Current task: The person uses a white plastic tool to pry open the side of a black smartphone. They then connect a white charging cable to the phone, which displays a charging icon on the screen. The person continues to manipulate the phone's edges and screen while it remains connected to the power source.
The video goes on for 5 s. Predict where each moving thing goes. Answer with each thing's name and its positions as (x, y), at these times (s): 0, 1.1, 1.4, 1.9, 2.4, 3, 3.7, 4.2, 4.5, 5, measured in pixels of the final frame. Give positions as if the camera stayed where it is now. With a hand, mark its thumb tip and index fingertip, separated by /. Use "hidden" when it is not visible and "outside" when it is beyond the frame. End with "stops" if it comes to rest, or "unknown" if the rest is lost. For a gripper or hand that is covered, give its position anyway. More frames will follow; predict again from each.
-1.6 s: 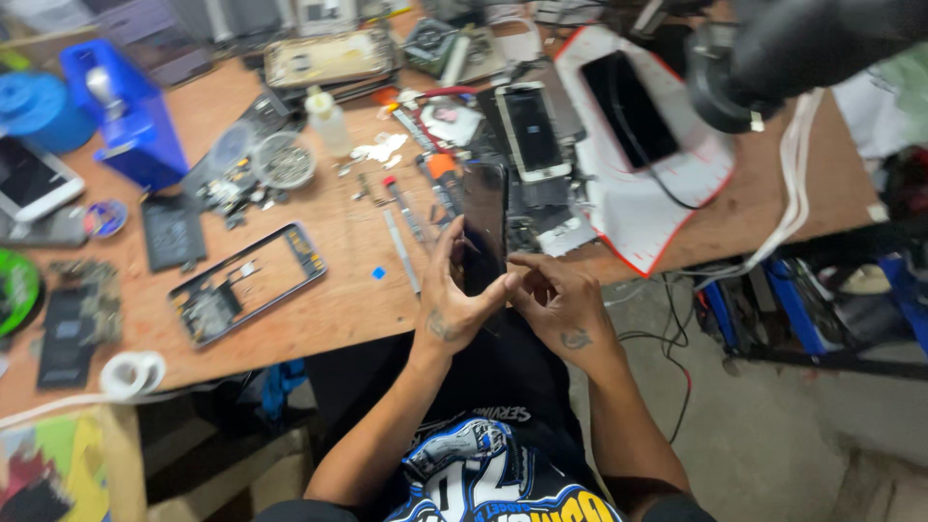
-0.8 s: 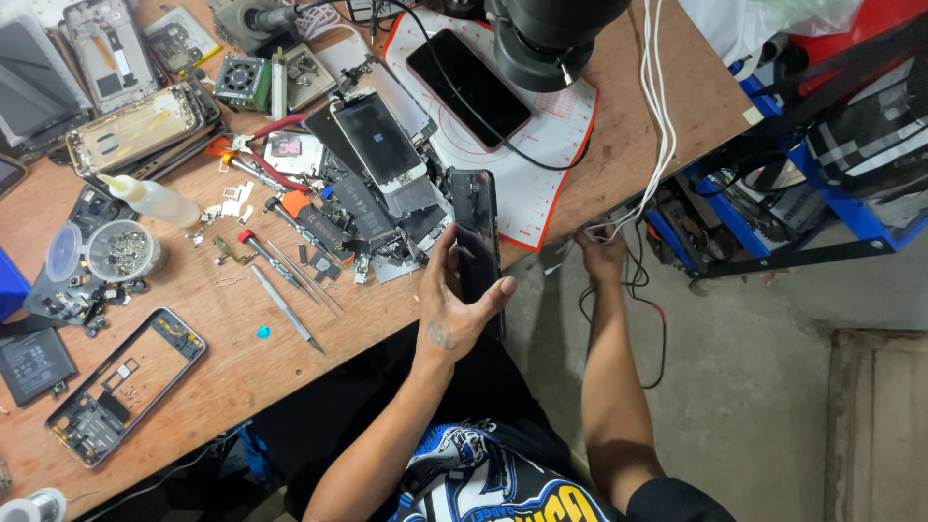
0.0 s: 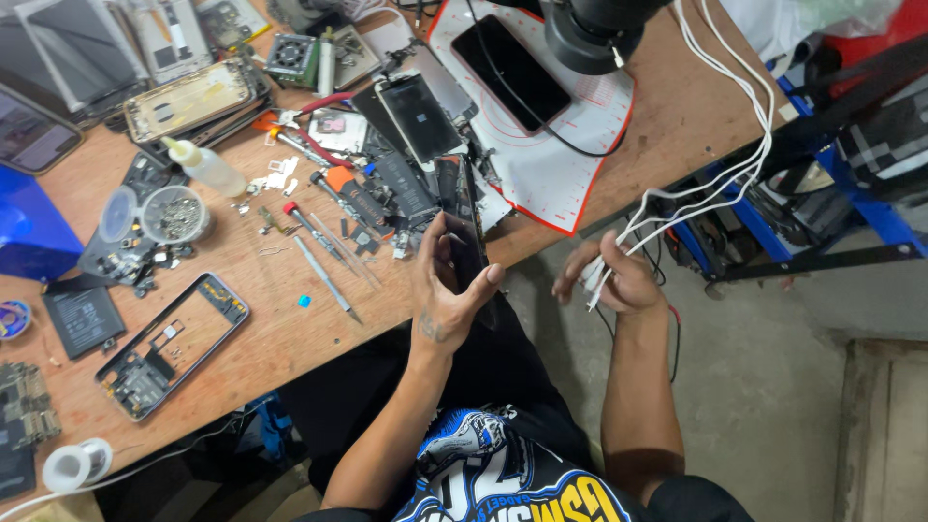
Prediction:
black smartphone: (463, 225) (386, 212) (379, 216) (361, 228) (352, 241) (350, 248) (293, 236) (338, 246) (340, 258) (357, 248)
white multi-head charging cable: (703, 203) (648, 228) (648, 225) (642, 225) (639, 228) (641, 228) (633, 224) stops
left hand: (501, 270)/(455, 216) (392, 216)/(390, 196) (387, 221)/(388, 200) (368, 242)/(369, 200) (360, 258)/(358, 204) (370, 274)/(358, 208) (346, 235)/(283, 226) (363, 258)/(310, 241) (338, 287)/(306, 260) (349, 280)/(316, 249)
right hand: (610, 237)/(567, 278) (493, 293)/(500, 281) (482, 287)/(488, 277) (469, 299)/(478, 290) (460, 311)/(471, 302) (454, 310)/(461, 303) (449, 379)/(436, 349) (402, 276)/(387, 242) (392, 290)/(375, 250) (400, 276)/(383, 238)

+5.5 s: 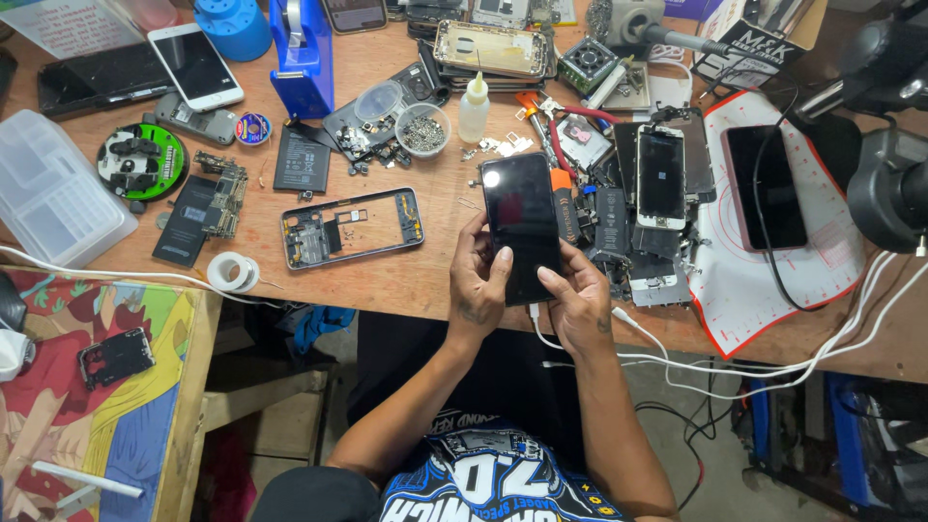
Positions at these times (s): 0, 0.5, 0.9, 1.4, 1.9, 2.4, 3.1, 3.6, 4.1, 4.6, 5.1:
black smartphone: (522, 229) (524, 227) (522, 226) (523, 227) (525, 225) (533, 219) (534, 230) (533, 236) stops
left hand: (507, 250)/(492, 209) (508, 250)/(492, 208) (506, 250)/(491, 208) (507, 249)/(492, 207) (513, 248)/(499, 205) (525, 250)/(509, 205) (530, 260)/(508, 216) stops

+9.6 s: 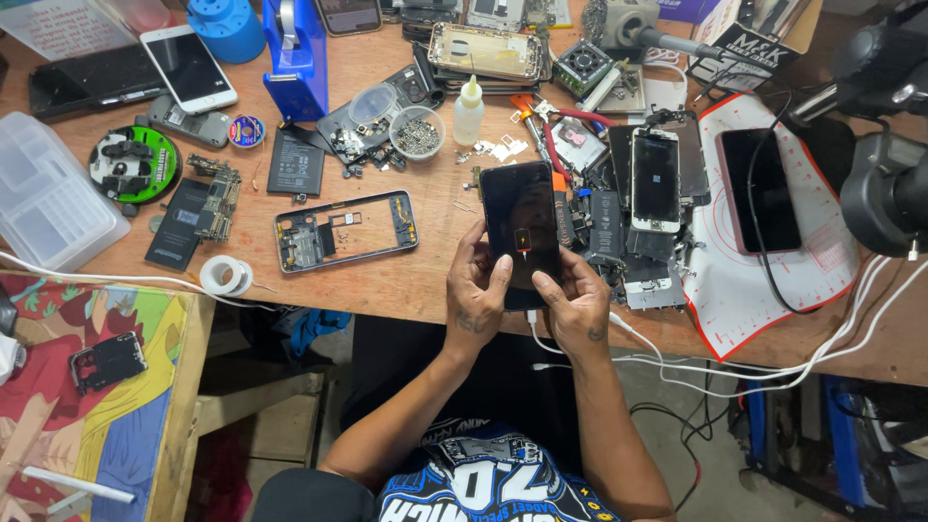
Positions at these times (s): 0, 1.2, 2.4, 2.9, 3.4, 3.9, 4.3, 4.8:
black smartphone: (522, 235) (476, 247) (450, 249) (453, 249) (460, 248) (471, 246) stops
slim silver-white pry tool: hidden hidden (489, 230) (498, 229) (501, 214) hidden hidden hidden
left hand: (508, 260)/(489, 218) (471, 279)/(444, 234) (448, 282)/(416, 243) (450, 282)/(418, 244) (454, 283)/(425, 243) (458, 275)/(438, 232) stops
right hand: (537, 277)/(544, 244) (549, 260)/(547, 243) (500, 282)/(524, 280) (487, 279)/(522, 283) (514, 247)/(522, 252) (499, 275)/(499, 256) stops

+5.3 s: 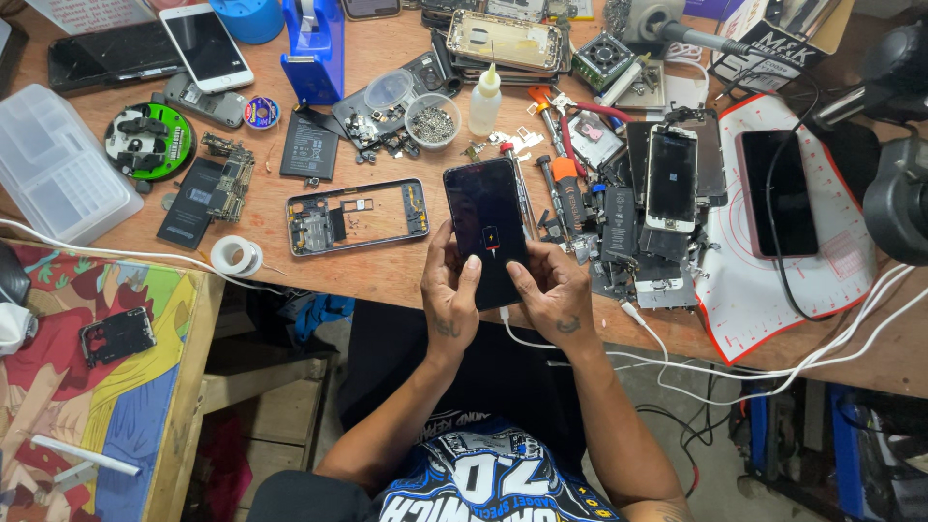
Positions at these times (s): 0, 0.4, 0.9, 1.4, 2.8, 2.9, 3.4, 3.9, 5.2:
black smartphone: (487, 233) (489, 234) (490, 234) (490, 234) (476, 247) (478, 247) (477, 252) stops
left hand: (475, 261)/(456, 219) (475, 261)/(456, 221) (475, 261)/(457, 220) (475, 262)/(459, 221) (471, 267)/(448, 227) (471, 269)/(450, 229) (467, 271)/(446, 234) (459, 273)/(441, 230) (430, 263)/(427, 223)
right hand: (510, 266)/(514, 247) (510, 268)/(514, 248) (511, 270)/(517, 249) (512, 271)/(521, 251) (491, 266)/(512, 241) (492, 266)/(513, 243) (494, 265)/(510, 248) (505, 263)/(506, 246) (503, 240)/(506, 222)

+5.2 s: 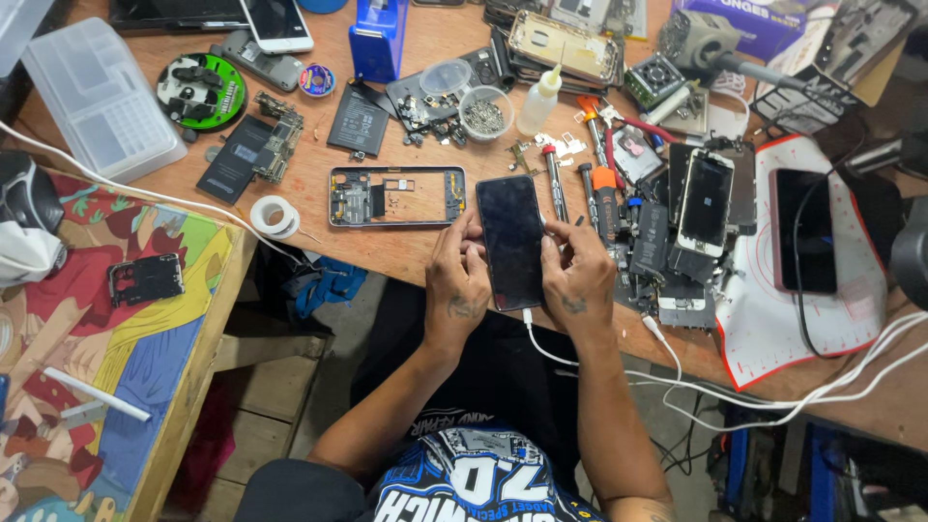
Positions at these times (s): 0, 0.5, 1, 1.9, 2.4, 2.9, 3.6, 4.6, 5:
slim silver-white pry tool: hidden hidden hidden hidden hidden (543, 197) (567, 184) (563, 191) (563, 191)
left hand: (471, 247)/(473, 208) (467, 244)/(463, 204) (472, 245)/(474, 208) (482, 235)/(493, 218) stops
right hand: (546, 237)/(551, 219) (537, 243)/(545, 225) (548, 239)/(549, 226) (545, 204)/(548, 185) (552, 238)/(556, 223) (554, 226)/(562, 225) (565, 213)/(574, 212) (522, 250)/(546, 219) (525, 250)/(549, 223)

